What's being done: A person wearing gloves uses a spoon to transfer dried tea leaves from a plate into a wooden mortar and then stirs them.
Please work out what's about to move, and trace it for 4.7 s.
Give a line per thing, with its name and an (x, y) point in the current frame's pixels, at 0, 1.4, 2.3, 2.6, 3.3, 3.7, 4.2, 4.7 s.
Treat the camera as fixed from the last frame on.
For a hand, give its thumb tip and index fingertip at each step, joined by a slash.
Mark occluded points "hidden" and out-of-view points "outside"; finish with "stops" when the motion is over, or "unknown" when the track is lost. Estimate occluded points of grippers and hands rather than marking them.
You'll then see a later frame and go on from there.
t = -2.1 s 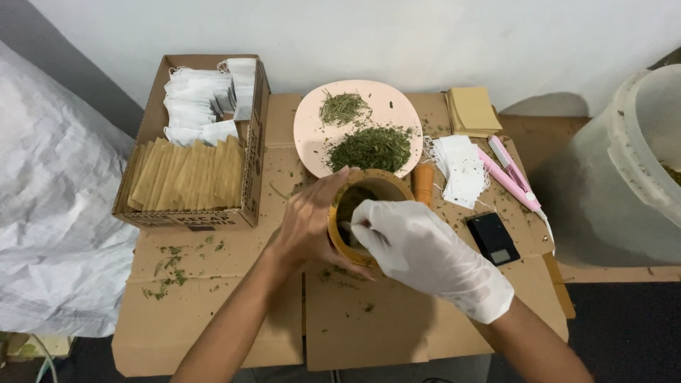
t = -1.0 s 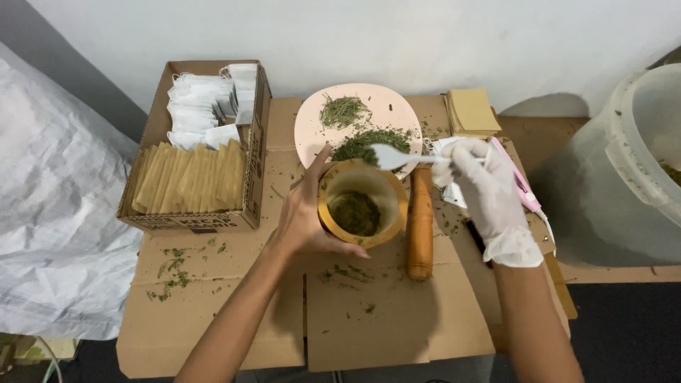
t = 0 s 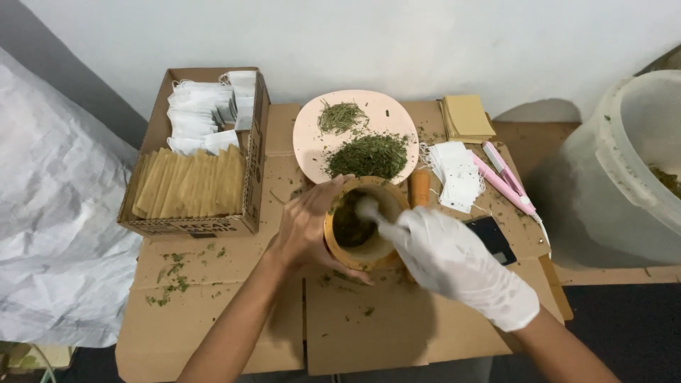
wooden mortar: (366, 221) (369, 223) (369, 222) (370, 224) (371, 224) (371, 223) (368, 217) (357, 201)
white plastic spoon: (379, 219) (365, 235) (379, 218) (385, 219) (361, 241) (361, 237) (381, 233) (375, 206)
left hand: (351, 262)/(330, 179) (378, 237)/(352, 174) (359, 216)/(345, 177) (360, 240)/(345, 180) (371, 277)/(349, 187) (373, 277)/(350, 186) (372, 272)/(343, 172) (365, 251)/(321, 155)
right hand: (397, 242)/(402, 244) (391, 254)/(393, 258) (401, 235)/(402, 238) (405, 241)/(412, 250) (386, 262)/(365, 244) (392, 261)/(363, 244) (389, 253)/(401, 259) (368, 196)/(378, 193)

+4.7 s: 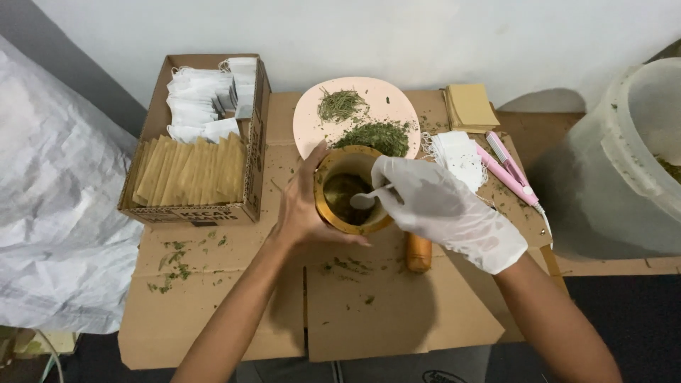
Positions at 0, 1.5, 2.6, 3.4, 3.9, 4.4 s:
wooden mortar: (356, 190) (347, 171) (354, 170) stops
white plastic spoon: (375, 195) (354, 167) (404, 120) (349, 166) (360, 193) (361, 172)
left hand: (364, 240)/(320, 144) (354, 213)/(327, 127) (352, 212)/(325, 137) (355, 215)/(322, 136) (354, 214)/(322, 138) (359, 222)/(324, 136)
right hand: (367, 185)/(378, 182) (352, 169)/(358, 181) (424, 105)/(412, 119) (364, 174)/(351, 167) (369, 187)/(363, 196) (363, 158)/(362, 162)

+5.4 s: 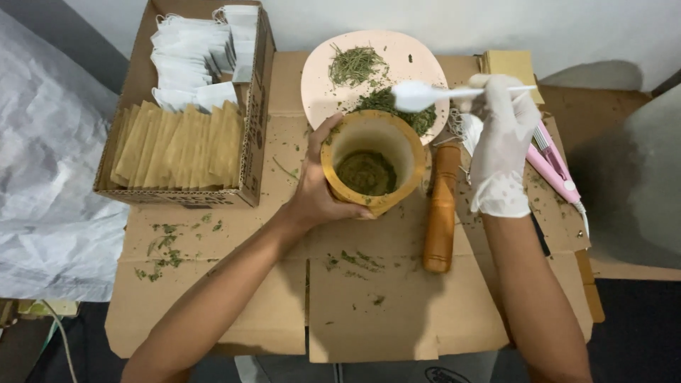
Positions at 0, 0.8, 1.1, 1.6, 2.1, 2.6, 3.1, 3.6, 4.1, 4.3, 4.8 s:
white plastic spoon: (452, 94) (357, 162) (397, 164) (376, 175) (389, 142) (444, 112) (372, 185) (374, 185) (387, 159) (394, 150) (454, 98)
right hand: (490, 77)/(471, 80) (380, 162)/(373, 166) (411, 157)/(414, 160) (377, 163)/(376, 171) (422, 118)/(400, 130) (496, 95)/(462, 108) (388, 176)/(389, 186) (375, 170)/(378, 183) (411, 132)/(393, 148) (428, 119)/(404, 137) (475, 87)/(461, 87)

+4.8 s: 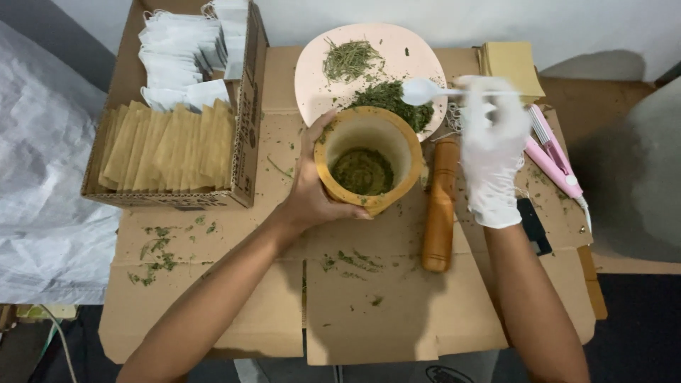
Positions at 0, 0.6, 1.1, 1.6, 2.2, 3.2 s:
wooden mortar: (368, 161) (369, 161) (353, 178) (290, 205) (285, 209) (260, 238)
white plastic spoon: (452, 93) (388, 163) (371, 178) (310, 202) (307, 207) (290, 249)
wooden pestle: (439, 207) (439, 207) (439, 207) (435, 200) (278, 180) (298, 206)
left hand: (368, 223)/(329, 112) (364, 223)/(325, 113) (355, 235)/(321, 160) (311, 264)/(247, 179) (305, 264)/(240, 172) (293, 291)/(226, 237)
right hand: (474, 80)/(459, 81) (418, 124)/(426, 83) (432, 126)/(463, 128) (425, 184)/(455, 123) (276, 186)/(297, 113) (396, 231)/(402, 112)

